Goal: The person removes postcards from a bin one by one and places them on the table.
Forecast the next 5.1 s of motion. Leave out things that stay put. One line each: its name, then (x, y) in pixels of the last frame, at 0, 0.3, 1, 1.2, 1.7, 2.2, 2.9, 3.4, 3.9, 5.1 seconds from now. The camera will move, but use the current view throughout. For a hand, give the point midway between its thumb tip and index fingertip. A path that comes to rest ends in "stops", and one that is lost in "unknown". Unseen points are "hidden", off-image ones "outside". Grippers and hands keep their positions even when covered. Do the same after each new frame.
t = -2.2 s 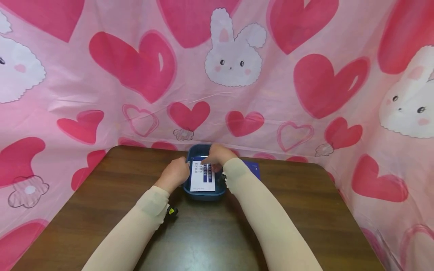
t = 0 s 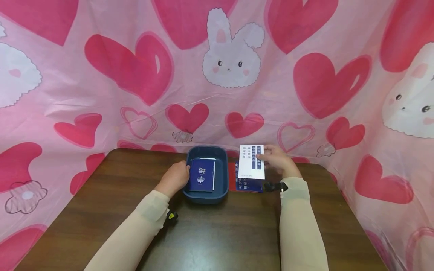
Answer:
white postcard with blue text bars: (252, 162) (257, 169) (254, 176) (254, 176) (254, 177) (253, 176) (247, 177) stops
right hand: (257, 154) (261, 162) (260, 172) (261, 173) (261, 175) (263, 171) (241, 155) (211, 156) (202, 167) (204, 160)

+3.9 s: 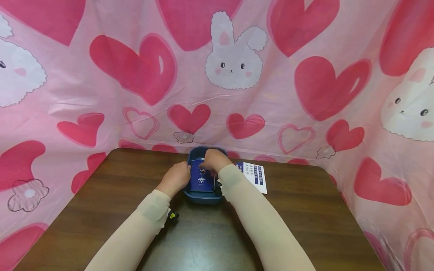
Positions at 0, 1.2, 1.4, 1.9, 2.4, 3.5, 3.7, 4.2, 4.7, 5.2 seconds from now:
blue postcard with two large characters: (201, 176) (203, 173) (205, 170) (220, 157) (251, 157) (260, 177) stops
right hand: (203, 167) (205, 160) (207, 157) (226, 146) (257, 151) (268, 173) (268, 175) (266, 174) (264, 166) (243, 157)

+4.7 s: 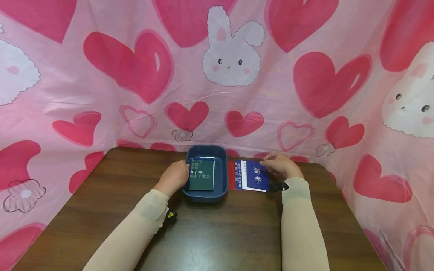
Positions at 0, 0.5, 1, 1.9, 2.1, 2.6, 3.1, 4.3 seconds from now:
dark green postcard: (201, 175) (201, 175) (201, 175) (199, 177) (200, 177) (202, 170) (217, 157) (264, 171)
right hand: (263, 165) (242, 156) (212, 153) (202, 167) (203, 167) (207, 162) (223, 146) (269, 161)

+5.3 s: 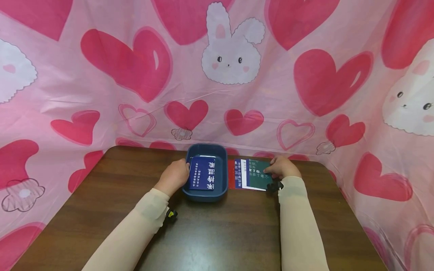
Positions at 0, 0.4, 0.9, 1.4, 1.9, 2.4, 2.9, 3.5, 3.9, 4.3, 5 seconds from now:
blue postcard with a row of four large characters and small text: (202, 173) (202, 173) (202, 173) (202, 173) (202, 173) (201, 175) (201, 174) (202, 171) (208, 164) (218, 159) (257, 157)
right hand: (269, 170) (270, 170) (253, 157) (229, 157) (206, 154) (199, 160) (201, 166) (204, 159) (209, 151) (221, 152) (262, 149)

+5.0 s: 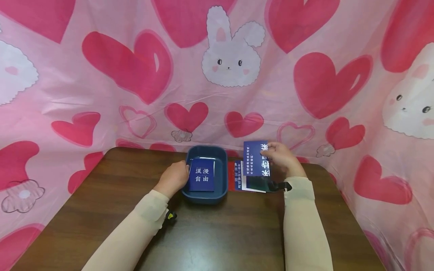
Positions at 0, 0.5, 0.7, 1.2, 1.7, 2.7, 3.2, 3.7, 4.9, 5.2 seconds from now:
blue postcard with a row of four large characters and small text: (256, 159) (267, 167) (267, 171) (268, 177) (268, 177) (267, 178) (262, 180) stops
right hand: (262, 151) (273, 160) (274, 165) (274, 172) (275, 175) (273, 170) (250, 157) (211, 156) (205, 165) (209, 154)

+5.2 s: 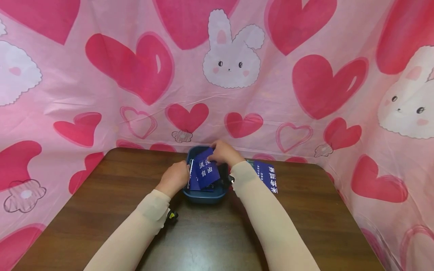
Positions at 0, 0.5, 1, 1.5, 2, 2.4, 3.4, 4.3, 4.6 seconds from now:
blue postcard with four characters in a square: (206, 168) (230, 154) (263, 160) (270, 172) stops
right hand: (209, 154) (235, 144) (270, 152) (276, 166) (276, 172) (276, 173) (276, 172) (214, 157) (204, 162)

